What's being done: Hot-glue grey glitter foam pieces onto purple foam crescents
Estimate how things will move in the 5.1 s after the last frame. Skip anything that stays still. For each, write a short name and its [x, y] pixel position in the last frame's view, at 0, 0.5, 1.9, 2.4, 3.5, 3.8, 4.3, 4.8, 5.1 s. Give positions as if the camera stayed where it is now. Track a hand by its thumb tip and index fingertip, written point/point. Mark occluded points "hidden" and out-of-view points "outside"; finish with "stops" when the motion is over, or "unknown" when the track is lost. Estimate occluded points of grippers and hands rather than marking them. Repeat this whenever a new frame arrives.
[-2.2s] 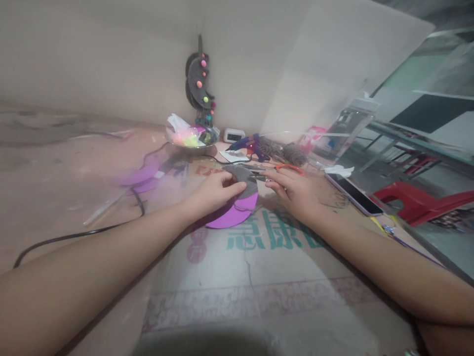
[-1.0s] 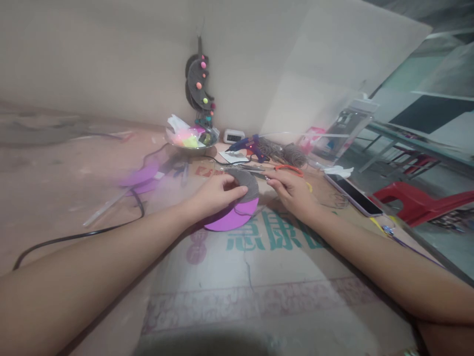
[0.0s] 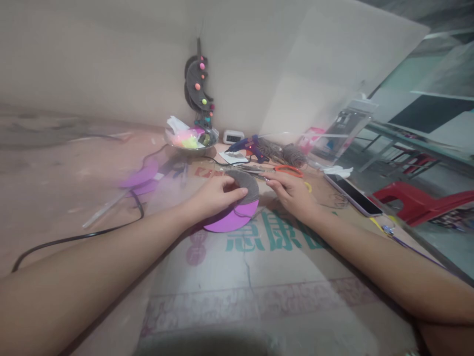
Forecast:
grey and purple foam crescent: [247, 203] [246, 199] [245, 197] [244, 190] [241, 182] stops
dark blue hot glue gun: [247, 144] [247, 144] [244, 144] [282, 135] [274, 192] [275, 192] stops
slim metal craft knife: [261, 175] [266, 166] [262, 174] stops
left hand: [248, 191]/[242, 200] [247, 187]/[238, 195] [243, 180]/[235, 194] [239, 174]/[233, 189] [232, 169]/[231, 176] stops
right hand: [268, 180]/[258, 176] [273, 172]/[265, 165] [245, 153]/[247, 150] [269, 150]/[266, 154] [266, 200]/[268, 204] [266, 199]/[275, 207] [265, 199]/[268, 198] [265, 198]/[268, 197] [267, 196]/[268, 195]

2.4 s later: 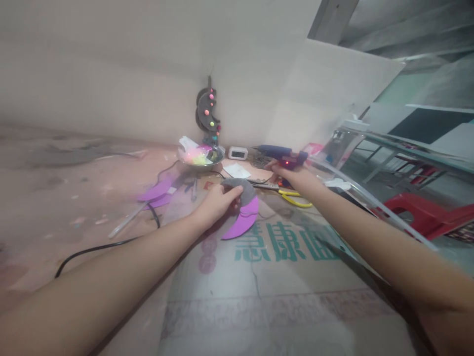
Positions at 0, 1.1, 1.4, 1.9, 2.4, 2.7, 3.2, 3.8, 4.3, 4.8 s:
dark blue hot glue gun: [281, 154] [277, 205] [277, 205] [276, 205] [277, 204] [278, 202] [280, 200] [282, 197] stops
left hand: [244, 188]/[239, 202] [238, 184]/[237, 190] stops
right hand: [271, 166]/[268, 169] [269, 212]/[271, 216] [269, 211]/[278, 219] [268, 211]/[271, 210] stops

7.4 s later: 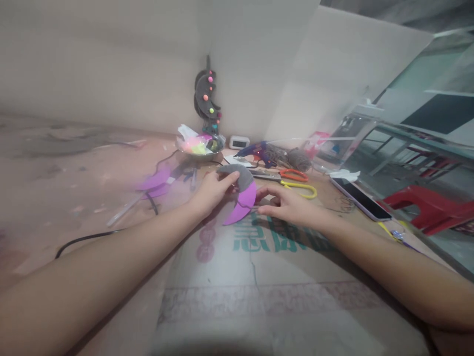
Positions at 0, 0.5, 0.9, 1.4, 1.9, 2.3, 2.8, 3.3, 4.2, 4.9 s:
grey and purple foam crescent: [247, 190] [249, 196] [250, 198] [250, 198] [250, 197] [252, 201] [253, 204] [254, 206] [252, 195] [257, 192]
left hand: [241, 174]/[242, 178] [244, 179]/[241, 186] [247, 181]/[244, 188] [246, 181]/[245, 186] [245, 181]/[241, 190] [249, 185]/[244, 192] [250, 188]/[244, 196] [253, 190]/[246, 197] [246, 178]/[239, 190] [253, 184]/[247, 195]
right hand: [258, 211]/[253, 202] [261, 199]/[257, 206] [268, 189]/[268, 195] [267, 191]/[264, 187] [264, 195]/[263, 195] [265, 192]/[266, 195] [267, 191]/[267, 194] [267, 191]/[267, 194] [284, 177]/[283, 179] [262, 193]/[265, 205]

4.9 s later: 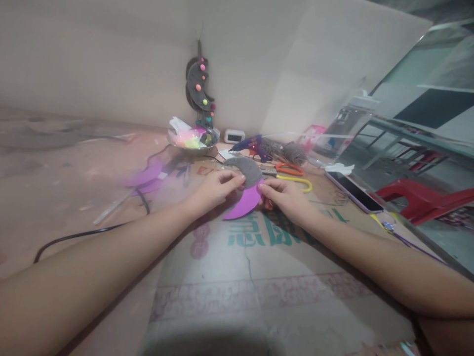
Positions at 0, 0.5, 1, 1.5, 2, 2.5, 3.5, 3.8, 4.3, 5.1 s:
grey and purple foam crescent: [253, 186] [252, 189] [252, 191] [255, 189] [256, 188] [253, 191] [250, 184] [261, 177] [249, 176] [235, 158]
left hand: [248, 178]/[242, 190] [249, 183]/[241, 193] [249, 183]/[241, 193] [252, 189]/[245, 195] [249, 190]/[245, 196] [248, 182]/[241, 193] [244, 175]/[238, 186] [248, 178]/[242, 184] [240, 176]/[238, 188] [228, 162]/[228, 168]
right hand: [257, 186]/[261, 199] [253, 189]/[254, 193] [256, 184]/[257, 194] [257, 184]/[260, 193] [257, 183]/[259, 193] [251, 190]/[255, 197] [256, 187]/[253, 192] [262, 182]/[262, 195] [263, 188]/[254, 178] [272, 173]/[270, 166]

